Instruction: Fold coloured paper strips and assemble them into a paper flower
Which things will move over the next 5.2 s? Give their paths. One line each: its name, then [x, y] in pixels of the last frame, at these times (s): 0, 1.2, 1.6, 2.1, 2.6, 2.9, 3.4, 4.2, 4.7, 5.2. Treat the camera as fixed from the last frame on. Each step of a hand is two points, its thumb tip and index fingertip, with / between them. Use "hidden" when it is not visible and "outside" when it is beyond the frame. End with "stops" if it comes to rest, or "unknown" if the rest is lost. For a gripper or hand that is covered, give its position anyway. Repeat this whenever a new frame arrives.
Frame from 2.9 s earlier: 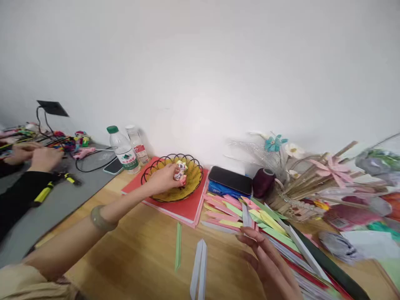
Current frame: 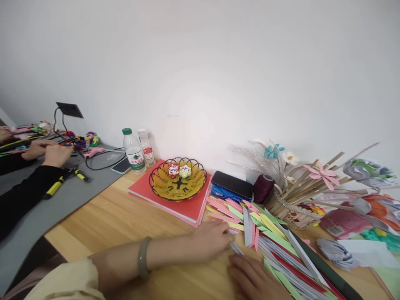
white folded paper strips: [236, 248] [248, 231] [243, 240] [240, 236] [241, 227] [242, 230] [247, 251] [252, 249] [239, 238] [228, 228]
left hand: [231, 246]/[233, 242] [249, 235]/[247, 228] [245, 234]/[239, 240] [237, 216]/[236, 227] [229, 207]/[229, 219] [226, 205]/[234, 221] [251, 240]/[259, 263] [258, 250]/[244, 266] [240, 242]/[239, 255] [230, 233]/[231, 244]
right hand: [239, 282]/[230, 269] [255, 240]/[251, 248] [243, 247]/[245, 261] [242, 245]/[247, 266] [249, 239]/[246, 252] [258, 239]/[251, 238] [266, 247]/[260, 250] [258, 247]/[252, 250] [254, 230]/[247, 226] [238, 226]/[230, 218]

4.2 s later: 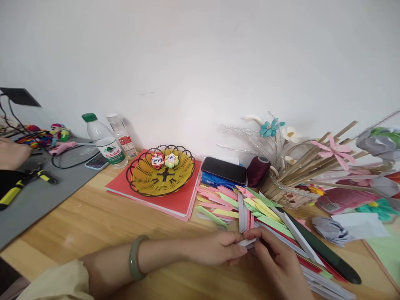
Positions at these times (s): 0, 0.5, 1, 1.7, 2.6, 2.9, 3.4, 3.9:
white folded paper strips: [247, 243] [233, 230] [221, 223] [211, 218] [199, 213] [199, 213] [201, 213] [204, 215]
pink folded paper strip: hidden hidden hidden [243, 209] [222, 221] [220, 231] stops
left hand: [254, 246]/[238, 261] [233, 236]/[232, 248] [221, 227]/[223, 238] [218, 224]/[217, 227] [204, 209]/[206, 212] [206, 208]/[206, 213] [208, 210]/[208, 212] [210, 214]/[212, 220]
right hand: [253, 237]/[246, 240] [249, 219]/[241, 214] [231, 214]/[223, 206] [251, 215]/[250, 224] [239, 231]/[238, 238] [240, 220]/[234, 217] [233, 216]/[234, 223] [250, 206]/[252, 215]

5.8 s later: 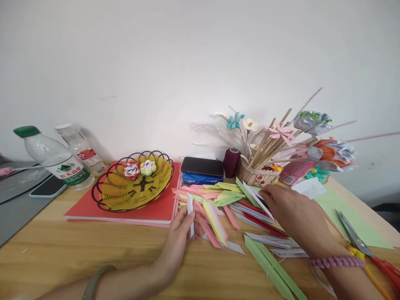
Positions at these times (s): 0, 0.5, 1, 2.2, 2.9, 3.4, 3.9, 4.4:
white folded paper strips: [191, 215] [190, 215] [189, 215] [203, 215] [202, 216] [200, 215] [200, 218] [201, 219]
red folded paper strip: [262, 225] [259, 231] hidden [208, 214] [205, 215] [204, 221] stops
left hand: [195, 211]/[198, 214] [195, 210]/[198, 213] [194, 210]/[197, 214] [203, 221]/[204, 207] [206, 224]/[211, 207] [208, 223]/[215, 213] [208, 222]/[215, 218] [208, 223]/[216, 220]
right hand: [268, 195]/[267, 198] [273, 223]/[279, 235] unknown

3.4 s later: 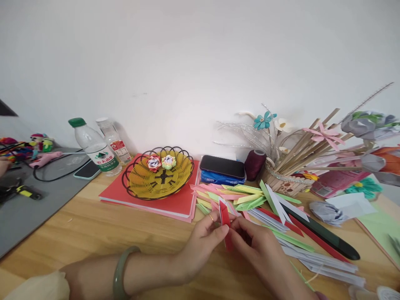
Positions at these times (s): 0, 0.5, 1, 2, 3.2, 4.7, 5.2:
white folded paper strips: [221, 215] [221, 218] [222, 220] [222, 220] [212, 211] [223, 222] [225, 224]
red folded paper strip: [226, 222] [227, 222] [227, 222] [226, 221] [214, 209] [224, 222] [226, 224]
pink folded paper strip: hidden hidden hidden hidden [251, 215] [227, 221] [229, 223]
left hand: [231, 224]/[238, 216] [231, 224]/[237, 221] [231, 225]/[239, 223] [230, 224]/[238, 221] [216, 208]/[222, 210] [230, 222]/[236, 226] [228, 219]/[236, 215]
right hand: [229, 228]/[232, 243] [231, 224]/[236, 241] [230, 222]/[238, 240] [230, 224]/[236, 240] [255, 214]/[258, 226] [229, 226]/[231, 235] [227, 226]/[236, 236]

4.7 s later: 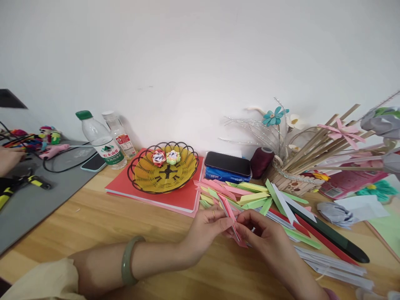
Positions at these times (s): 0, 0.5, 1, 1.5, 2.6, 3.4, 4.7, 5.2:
left hand: [236, 219]/[242, 223] [234, 216]/[242, 212] [236, 218]/[243, 217] [236, 219]/[242, 221] [237, 223]/[241, 222] [238, 222]/[241, 221] [235, 219]/[232, 212] [237, 221]/[233, 222]

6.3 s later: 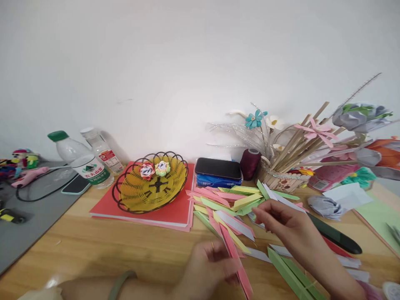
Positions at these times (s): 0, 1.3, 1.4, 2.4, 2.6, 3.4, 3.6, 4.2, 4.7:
red folded paper strip: [233, 260] [237, 273] [237, 273] [230, 259] [218, 228] [216, 221] [216, 220] [218, 226] [219, 225]
pink folded paper strip: [236, 260] [240, 273] [240, 273] [233, 258] [221, 227] [218, 221] [218, 220] [220, 226] [221, 225]
green folded paper strip: hidden hidden hidden [239, 198] [236, 207] [219, 218] [220, 218] [222, 226] [227, 222]
left hand: [243, 262]/[243, 257] [251, 284]/[243, 281] [252, 285]/[244, 282] [242, 258]/[238, 260] [227, 228]/[227, 228] [226, 223]/[228, 220] [226, 223]/[227, 221] [224, 221]/[227, 223] [224, 221]/[229, 221]
right hand: [252, 210]/[255, 223] [230, 220]/[219, 208] [232, 215]/[223, 212] [242, 207]/[246, 210] [241, 218]/[242, 219] [230, 235]/[222, 241] [229, 238]/[223, 244] [225, 230]/[227, 236] [232, 226]/[233, 235]

